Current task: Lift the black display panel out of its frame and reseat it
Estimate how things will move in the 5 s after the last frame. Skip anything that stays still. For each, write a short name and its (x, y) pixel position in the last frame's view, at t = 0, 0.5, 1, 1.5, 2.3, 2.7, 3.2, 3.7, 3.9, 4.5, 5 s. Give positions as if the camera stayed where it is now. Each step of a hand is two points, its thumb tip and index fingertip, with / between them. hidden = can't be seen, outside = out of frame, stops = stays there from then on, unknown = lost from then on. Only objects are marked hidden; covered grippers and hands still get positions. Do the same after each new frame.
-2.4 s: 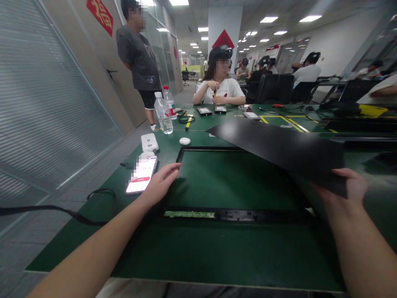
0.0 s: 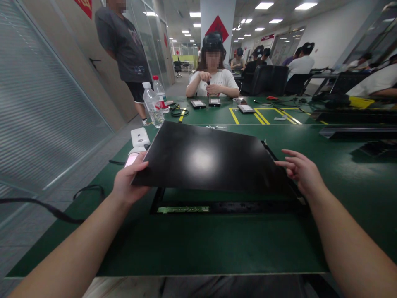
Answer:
black display panel: (212, 159) (215, 163) (217, 164) (219, 165) stops
left hand: (153, 164)/(156, 152) (158, 169)/(159, 160) (161, 170)/(161, 160) (164, 171)/(164, 161) (168, 172)/(167, 162) (168, 172)/(168, 162) (169, 173)/(174, 158) (171, 173)/(175, 157) (171, 174)/(177, 157) (171, 172)/(179, 158) (170, 170)/(177, 159)
right hand: (283, 159)/(280, 151) (279, 160)/(278, 154) (281, 159)/(279, 156) (284, 159)/(281, 156) (284, 159)/(282, 157) (283, 160)/(281, 160) (283, 162)/(280, 163) (282, 163)/(281, 165) stops

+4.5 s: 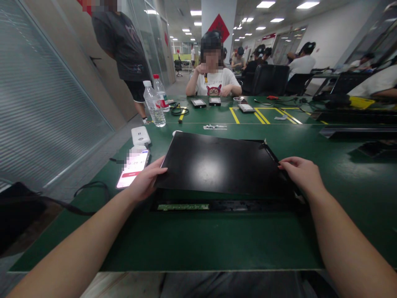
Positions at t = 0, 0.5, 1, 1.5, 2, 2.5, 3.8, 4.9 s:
left hand: (171, 169)/(179, 156) (170, 168)/(177, 157) (171, 168)/(177, 158) (172, 171)/(176, 161) (172, 172)/(176, 157) (174, 169)/(176, 156) (175, 170)/(175, 161) (178, 174)/(174, 166)

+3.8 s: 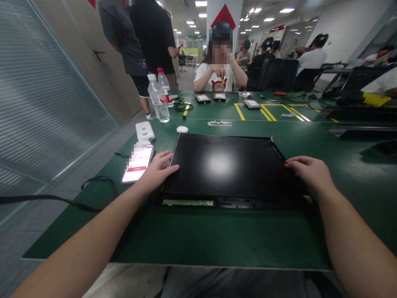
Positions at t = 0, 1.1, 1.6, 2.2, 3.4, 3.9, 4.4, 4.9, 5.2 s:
left hand: (180, 166)/(179, 157) (182, 170)/(178, 162) (182, 170)/(178, 162) (181, 170)/(179, 162) (178, 195)/(186, 169) (178, 194)/(186, 172) stops

